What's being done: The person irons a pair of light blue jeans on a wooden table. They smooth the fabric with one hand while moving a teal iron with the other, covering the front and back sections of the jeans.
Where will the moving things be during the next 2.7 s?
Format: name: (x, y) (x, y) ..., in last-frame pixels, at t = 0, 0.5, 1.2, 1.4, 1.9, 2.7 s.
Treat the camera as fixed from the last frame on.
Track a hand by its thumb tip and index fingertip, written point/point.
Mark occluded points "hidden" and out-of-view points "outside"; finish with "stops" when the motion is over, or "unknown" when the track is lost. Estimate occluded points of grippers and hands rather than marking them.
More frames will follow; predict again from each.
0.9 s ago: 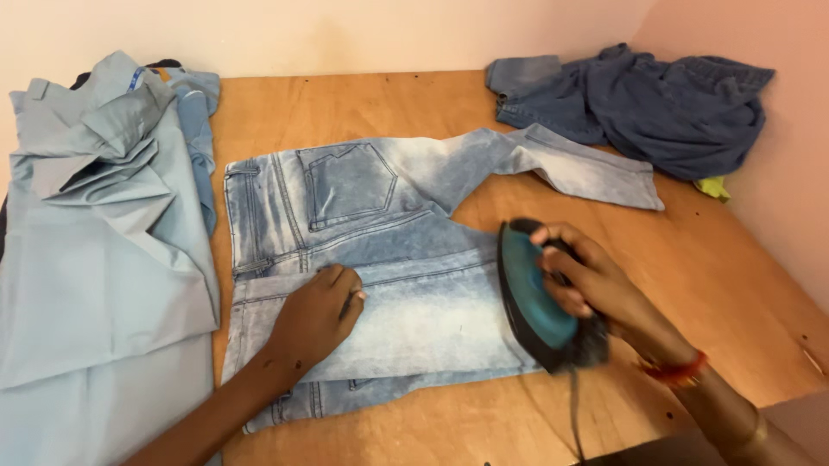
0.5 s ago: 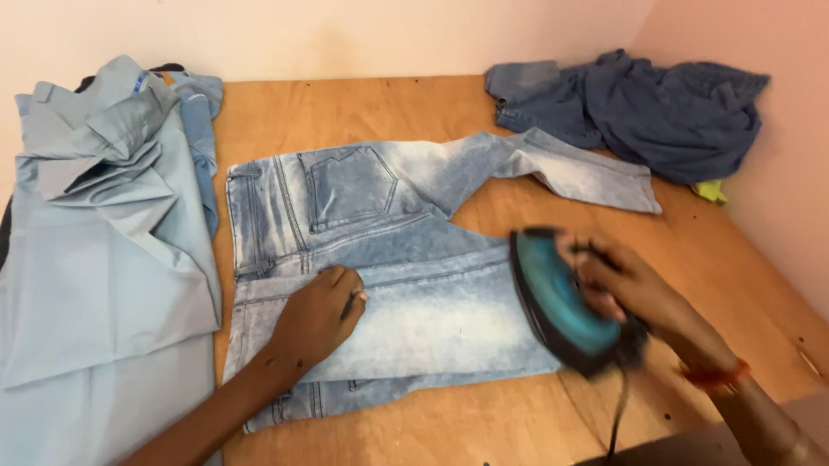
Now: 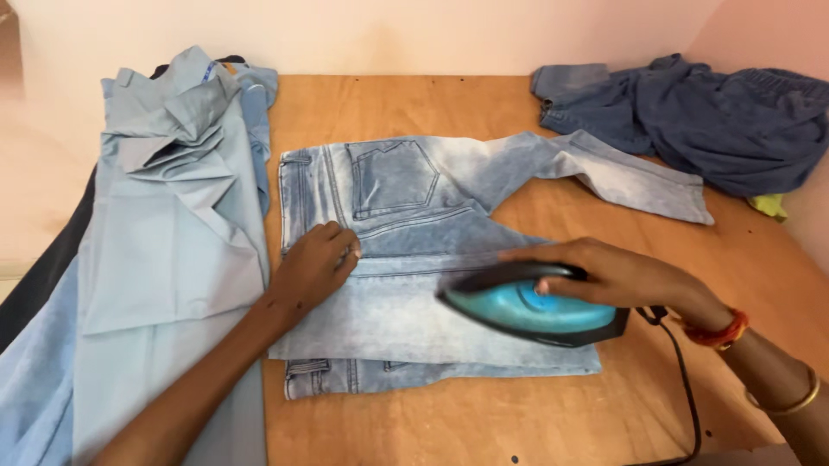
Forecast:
teal and black iron: (538, 304) (492, 300) (405, 315) (383, 311) (436, 325) (565, 310)
left hand: (357, 253)/(355, 249) (329, 236)/(338, 241) (303, 214)/(319, 222) (304, 214)/(320, 222) (327, 237)/(337, 245) (329, 241)/(335, 242)
right hand: (535, 289)/(503, 255) (484, 283)/(456, 246) (393, 302)/(363, 273) (373, 300)/(340, 271) (424, 312)/(388, 284) (551, 277)/(549, 259)

